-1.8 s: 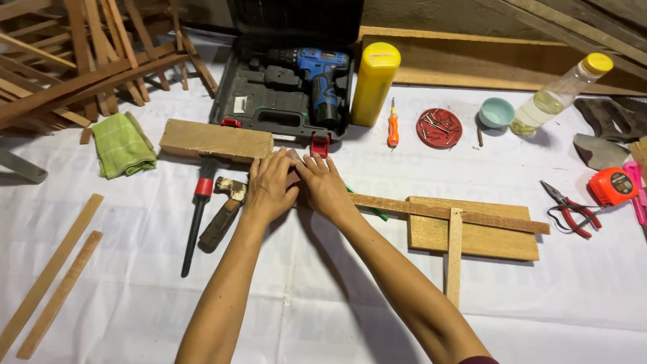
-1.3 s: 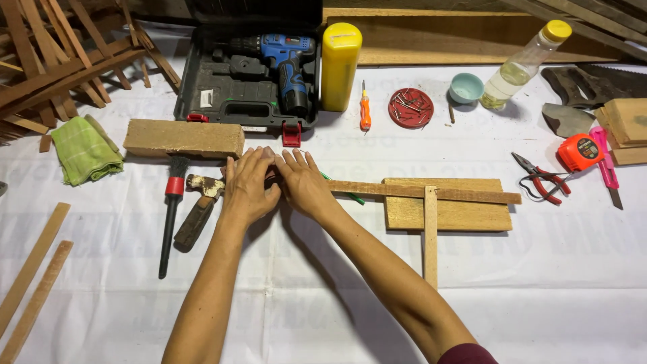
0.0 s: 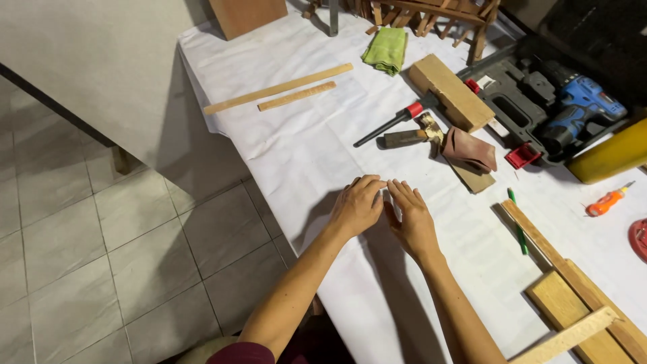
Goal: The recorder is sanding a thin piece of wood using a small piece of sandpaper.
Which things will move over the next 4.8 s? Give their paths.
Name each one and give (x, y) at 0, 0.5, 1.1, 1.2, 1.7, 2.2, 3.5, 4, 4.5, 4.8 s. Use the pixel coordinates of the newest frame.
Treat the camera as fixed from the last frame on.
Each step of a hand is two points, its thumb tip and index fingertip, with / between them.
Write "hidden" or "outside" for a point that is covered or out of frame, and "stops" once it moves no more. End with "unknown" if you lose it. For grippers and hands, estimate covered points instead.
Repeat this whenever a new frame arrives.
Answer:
short wooden strip: (296, 96) (296, 96) (300, 107) (300, 111) (345, 111) (482, 166) outside outside outside outside
T-shaped joined wooden strips: (591, 296) (591, 296) (591, 296) (591, 296) (591, 296) (591, 296) (591, 296) (554, 246) (554, 238) (555, 235)
left hand: (380, 197)/(383, 184) (323, 143)/(324, 130) (293, 124)/(298, 110) (293, 126)/(298, 112) (331, 120)/(338, 106) (454, 174)/(462, 164) (622, 338)/(631, 320) (588, 290)/(598, 265) (566, 266)/(580, 249) (561, 264)/(574, 246)
right hand: (387, 210)/(389, 182) (332, 146)/(327, 124) (307, 120)/(299, 101) (307, 123)/(300, 103) (341, 123)/(340, 102) (462, 180)/(470, 157) outside outside outside outside

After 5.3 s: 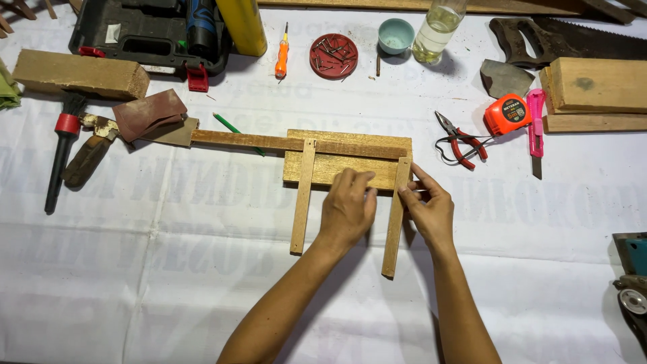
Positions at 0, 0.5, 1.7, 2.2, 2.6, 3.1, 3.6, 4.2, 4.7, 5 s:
orange tape measure: (508, 114) (508, 114) (508, 114) (508, 114) (508, 114) (516, 123) (461, 157) (376, 242) (358, 278) (364, 301)
left hand: (369, 189)/(368, 174) (398, 208)/(396, 192) (406, 201)/(405, 178) (425, 181)/(429, 164) (486, 139)/(491, 126) (514, 140)/(510, 97) (486, 181)/(448, 126) (393, 269)/(372, 224) (362, 297)/(372, 273) (353, 340)/(378, 273)
right hand: (402, 190)/(412, 164) (403, 194)/(412, 170) (410, 186)/(414, 164) (436, 175)/(443, 158) (513, 144)/(523, 126) (526, 140)/(538, 122) (498, 145)/(496, 136) (410, 230)/(406, 228) (417, 283)/(408, 273) (418, 296)/(414, 286)

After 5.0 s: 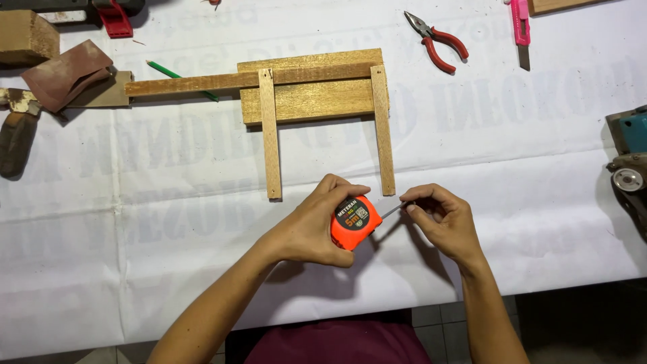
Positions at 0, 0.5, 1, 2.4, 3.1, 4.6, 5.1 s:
orange tape measure: (354, 221) (350, 201) (351, 199) (246, 211) (244, 205) (244, 207) (283, 193)
left hand: (346, 258)/(365, 190) (331, 216)/(373, 208) (328, 211)/(365, 201) (244, 226)/(265, 205) (235, 225)/(262, 199) (236, 229)/(263, 203) (270, 218)/(301, 186)
right hand: (408, 208)/(404, 199) (398, 211)/(400, 185) (396, 208)/(388, 192) (394, 209)/(386, 196) (395, 210)/(387, 197) (404, 211)/(393, 198) (396, 194)/(387, 175)

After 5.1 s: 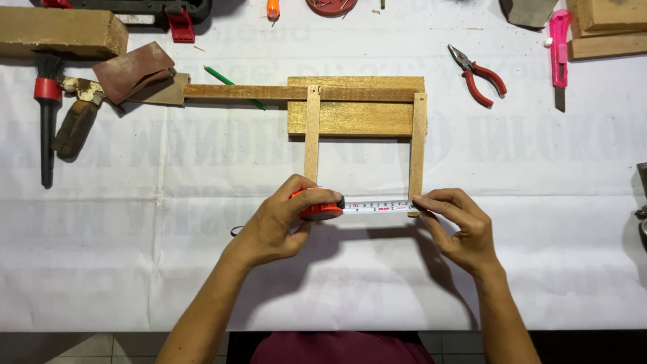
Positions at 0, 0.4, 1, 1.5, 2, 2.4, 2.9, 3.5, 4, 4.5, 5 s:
orange tape measure: (317, 203) (391, 201) (472, 139) (535, 22) (514, 4) (510, 8) (510, 1) stops
left hand: (303, 226)/(338, 198) (378, 221)/(415, 184) (467, 163)/(484, 100) (533, 43)/outside (516, 28)/outside (505, 39)/outside (417, 28)/(417, 9) outside outside outside outside
right hand: (425, 216)/(418, 197) (414, 208)/(416, 189) (486, 159)/(485, 135) (556, 38)/(562, 17) (529, 22)/(536, 2) (520, 28)/(534, 3) (427, 29)/(427, 4) outside outside outside outside

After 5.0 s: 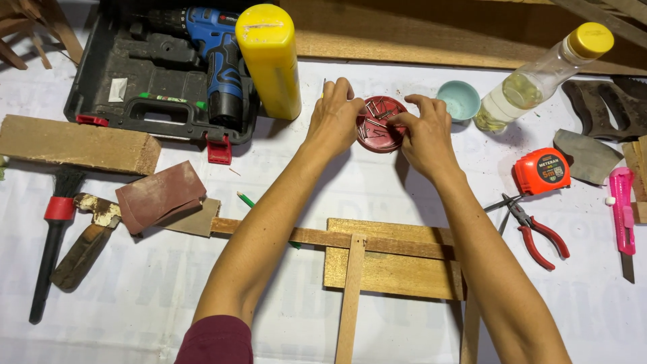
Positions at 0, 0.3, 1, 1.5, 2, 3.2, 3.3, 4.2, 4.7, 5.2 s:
small metal nail: hidden hidden hidden hidden hidden (379, 129) (382, 135) (477, 248) (469, 235) (506, 197)
left hand: (358, 121)/(362, 118) (359, 125)/(367, 117) (348, 118)/(357, 113) (362, 125)/(362, 126) (357, 122)/(360, 120) (371, 129)/(372, 127) (374, 138)/(374, 133) (443, 267)/(462, 255) (462, 238)/(457, 234) (483, 205)/(488, 203)
right hand: (404, 133)/(390, 122) (400, 136)/(387, 120) (392, 127)/(385, 117) (375, 128)/(378, 119) (381, 135)/(380, 120) (385, 127)/(392, 124) (387, 136)/(393, 131) (490, 271)/(492, 258) (497, 257)/(496, 246) (506, 218)/(510, 208)

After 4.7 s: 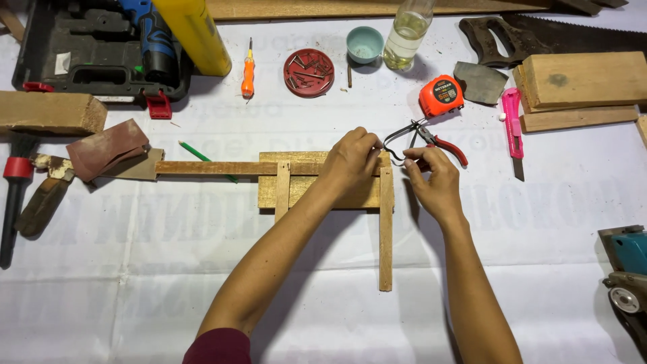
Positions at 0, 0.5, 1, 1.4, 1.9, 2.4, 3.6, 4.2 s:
claw hammer with wooden handle: (45, 197) (45, 197) (45, 197) (45, 197) (45, 197) (45, 197) (44, 198) (223, 187)
small metal nail: (384, 147) (421, 121) (422, 125) (381, 131) (229, 198) hidden hidden hidden
left hand: (378, 150)/(375, 148) (406, 132)/(410, 130) (412, 132)/(411, 122) (381, 139)/(380, 123) (231, 203)/(224, 180) (69, 252)/(72, 239) (25, 208)/(5, 203) (223, 202)/(219, 192)
right hand: (406, 162)/(406, 154) (421, 137)/(423, 128) (421, 132)/(424, 125) (384, 136)/(387, 129) (238, 200)/(238, 189) (108, 263)/(107, 250) (47, 235)/(37, 212) (222, 222)/(216, 192)

